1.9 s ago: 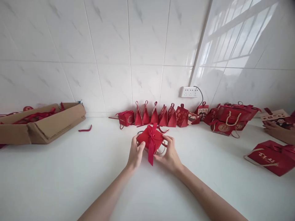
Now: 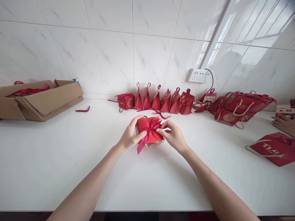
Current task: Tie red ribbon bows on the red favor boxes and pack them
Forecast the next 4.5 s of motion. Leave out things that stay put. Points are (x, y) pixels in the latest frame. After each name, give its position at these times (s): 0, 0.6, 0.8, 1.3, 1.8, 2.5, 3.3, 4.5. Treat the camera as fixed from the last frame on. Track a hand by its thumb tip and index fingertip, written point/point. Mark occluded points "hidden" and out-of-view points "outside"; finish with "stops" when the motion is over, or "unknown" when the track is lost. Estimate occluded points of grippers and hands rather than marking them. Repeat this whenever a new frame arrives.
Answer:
left hand: (147, 131)/(144, 117) (141, 122)/(141, 119) (141, 123)/(141, 122) (141, 119)/(138, 124) (143, 125)/(132, 134) (144, 126)/(138, 133) (150, 134)/(144, 137) (154, 138)/(143, 117)
right hand: (157, 127)/(162, 131) (155, 134)/(162, 144) (155, 144)/(153, 148) (155, 145)/(150, 146) (155, 149)/(146, 144) (159, 126)/(160, 129) (155, 147)/(161, 157) (158, 134)/(168, 141)

